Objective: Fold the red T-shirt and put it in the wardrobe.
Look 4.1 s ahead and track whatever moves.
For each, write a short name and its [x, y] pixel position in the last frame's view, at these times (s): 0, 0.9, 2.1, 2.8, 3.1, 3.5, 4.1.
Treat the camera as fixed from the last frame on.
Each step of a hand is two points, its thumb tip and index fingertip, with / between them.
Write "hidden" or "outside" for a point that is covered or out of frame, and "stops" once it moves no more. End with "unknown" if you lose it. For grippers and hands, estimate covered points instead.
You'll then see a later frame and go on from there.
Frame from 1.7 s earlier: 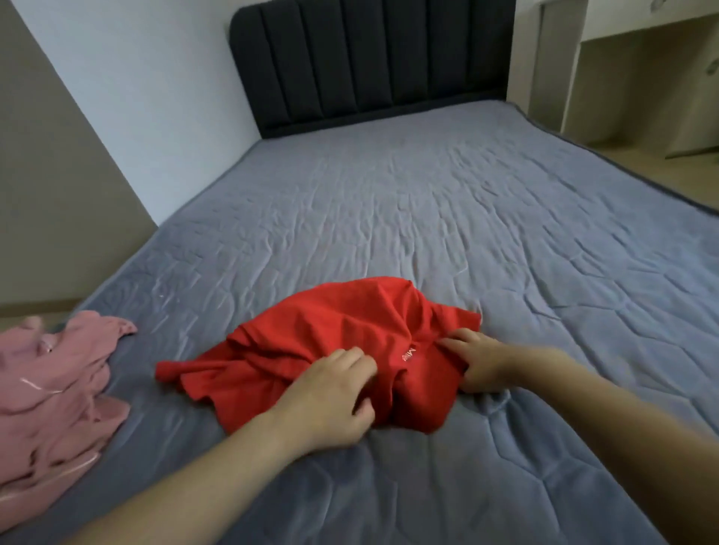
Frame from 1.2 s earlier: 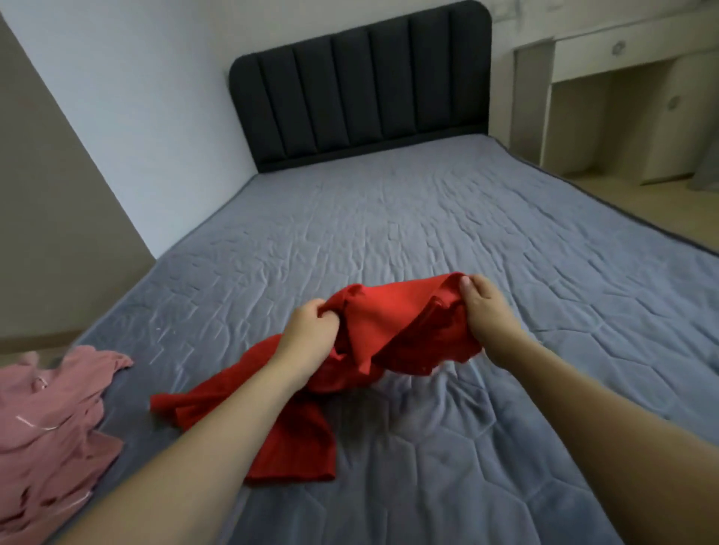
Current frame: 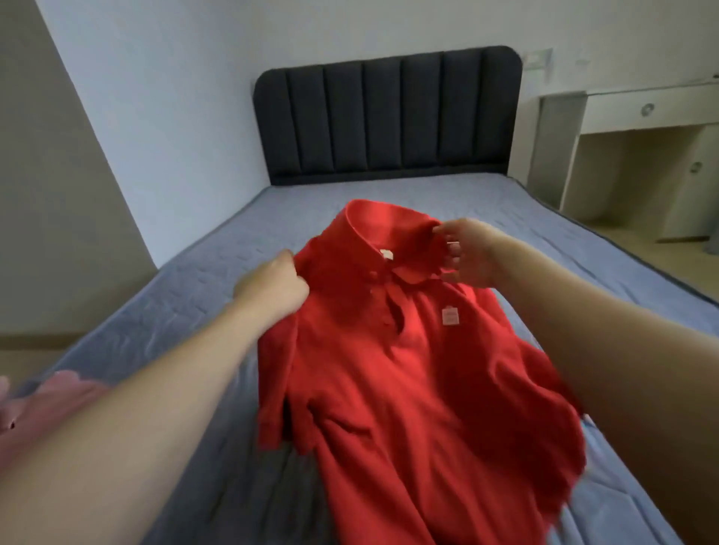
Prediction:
red polo T-shirt: [416, 382] [394, 438] [395, 498] [430, 509] [460, 513] [444, 521] [440, 424]
left hand: [290, 281]/[290, 271] [343, 430]/[327, 393] outside outside outside [483, 483]/[463, 442] [463, 319]/[458, 321]
right hand: [431, 238]/[427, 240] [431, 413]/[446, 380] outside/[557, 539] outside outside [524, 359]/[531, 378] [523, 341]/[519, 331]

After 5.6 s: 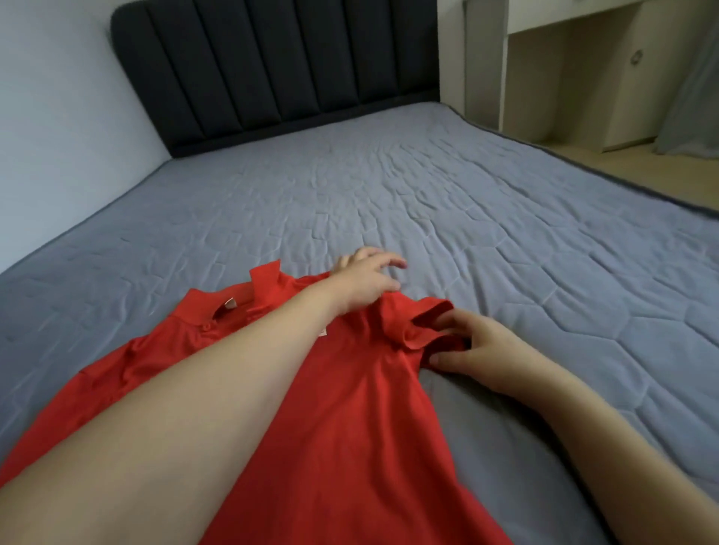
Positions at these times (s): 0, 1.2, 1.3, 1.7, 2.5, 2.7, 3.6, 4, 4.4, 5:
red polo T-shirt: [326, 438] [332, 421] [332, 432] [288, 446] [284, 420] [286, 421] [285, 424] [244, 489] [213, 465] [222, 515]
left hand: [393, 286]/[402, 269] [376, 242]/[373, 222] [371, 260]/[358, 233] [274, 326]/[287, 310] [220, 283]/[221, 285] [219, 288]/[226, 281] [226, 312]/[210, 285] [50, 470]/[46, 484] outside/[8, 436] outside/[2, 448]
right hand: [428, 362]/[423, 331] [469, 306]/[471, 240] [468, 322]/[467, 274] [303, 287]/[310, 267] [273, 262]/[278, 263] [285, 266]/[297, 261] [288, 271]/[287, 252] [146, 379]/[121, 362] [134, 342]/[154, 321] [119, 451]/[151, 394]

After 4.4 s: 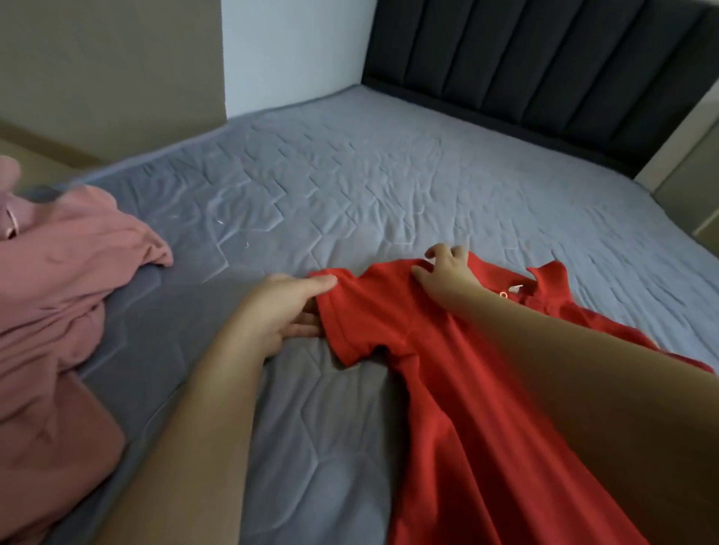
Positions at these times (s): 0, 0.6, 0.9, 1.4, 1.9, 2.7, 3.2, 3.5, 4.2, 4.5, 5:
red polo T-shirt: [506, 433] [532, 489] outside outside outside outside outside [507, 475] [478, 404] [490, 408] [509, 417]
left hand: [336, 283]/[333, 293] [307, 282]/[305, 296] [301, 335]/[310, 348] [310, 473]/[272, 490] outside outside [550, 502]/[504, 419] [518, 379]/[487, 330] [468, 265]/[447, 263] [458, 283]/[477, 273] [492, 314]/[473, 314]
right hand: [416, 267]/[427, 256] [425, 367]/[437, 327] [464, 404]/[475, 361] [621, 513]/[631, 465] outside outside [618, 486]/[616, 432] [563, 383]/[573, 348] [554, 296]/[553, 276] [553, 309]/[565, 303] [585, 334]/[582, 351]

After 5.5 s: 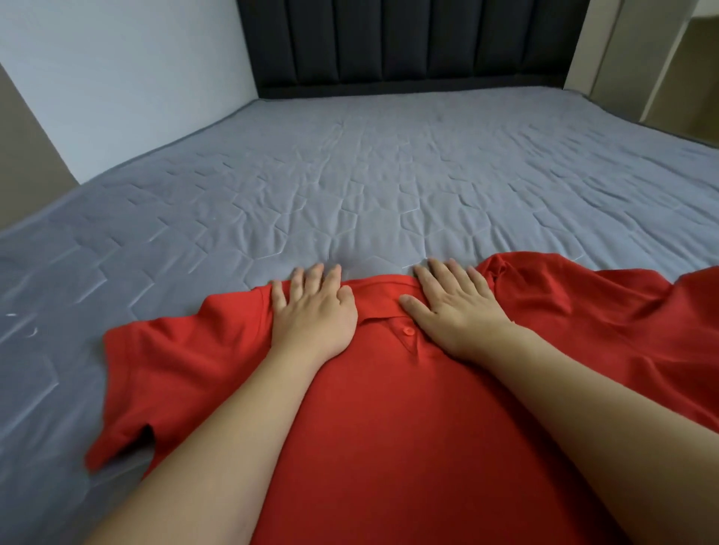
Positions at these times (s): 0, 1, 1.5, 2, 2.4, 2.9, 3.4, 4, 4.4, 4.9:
red polo T-shirt: [410, 438] [373, 476] [374, 495] [384, 459] [391, 456] [379, 483] [388, 459] [390, 455] [393, 460] [410, 444]
left hand: [342, 285]/[334, 260] [143, 342]/[153, 355] [143, 427]/[125, 426] [229, 290]/[234, 294] [240, 288]/[244, 290] [244, 414]/[213, 437] [273, 300]/[267, 291] [299, 269]/[295, 273] [264, 272]/[290, 255] [320, 332]/[326, 295]
right hand: [404, 294]/[414, 260] [282, 312]/[299, 273] [284, 309]/[299, 276] [380, 258]/[349, 264] [321, 298]/[314, 284] [320, 325]/[307, 291] [317, 333]/[330, 281] [315, 336]/[325, 284] [328, 321]/[366, 284] [411, 284]/[400, 289]

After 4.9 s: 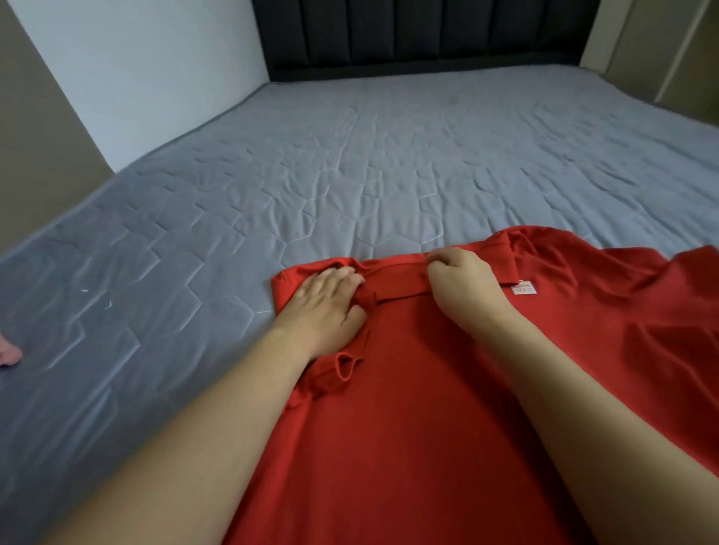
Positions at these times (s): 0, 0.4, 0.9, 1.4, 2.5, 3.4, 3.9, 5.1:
red polo T-shirt: [438, 399] [529, 435] [600, 424] [597, 436] [550, 434] [507, 487] outside outside
left hand: [357, 305]/[360, 273] [445, 269]/[430, 248] [620, 262]/[646, 272] [545, 254]/[576, 263] [559, 209]/[556, 225] [552, 321]/[529, 277] outside/[543, 484] outside/[333, 544]
right hand: [440, 262]/[429, 267] [717, 313]/outside outside outside/[703, 306] [654, 354]/[714, 399] [608, 346]/[628, 330] outside/[660, 460] outside

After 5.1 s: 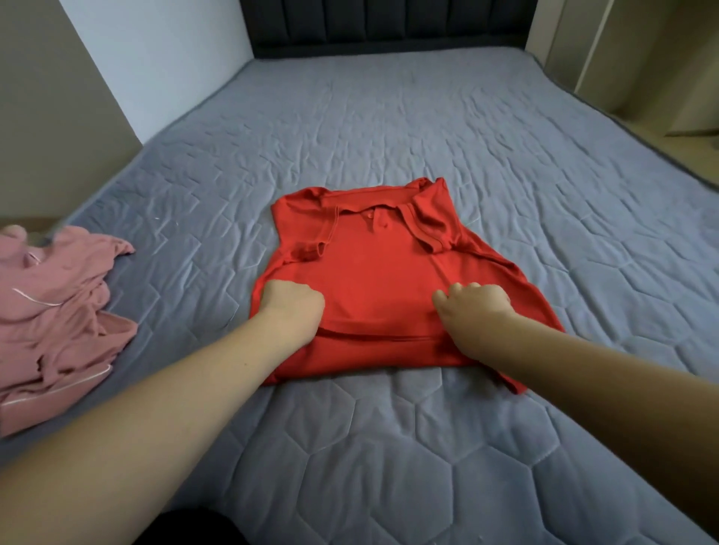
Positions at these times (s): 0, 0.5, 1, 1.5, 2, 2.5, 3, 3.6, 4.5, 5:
red polo T-shirt: [388, 292] [389, 279] [377, 253] [380, 257] [373, 259] [377, 259] [343, 253] [324, 140] outside [354, 286]
left hand: [302, 307]/[309, 300] [292, 263]/[280, 261] [297, 186]/[287, 191] [301, 192]/[294, 200] [316, 183]/[304, 204] [265, 213]/[272, 226] [284, 246]/[294, 252] [255, 118]/[269, 121] outside [444, 302]/[448, 297]
right hand: [456, 312]/[443, 294] [504, 288]/[510, 287] [464, 186]/[462, 185] [459, 188]/[461, 188] [406, 189]/[418, 196] [399, 191]/[401, 187] [286, 205]/[296, 206] outside/[331, 4] outside [487, 177]/[465, 191]

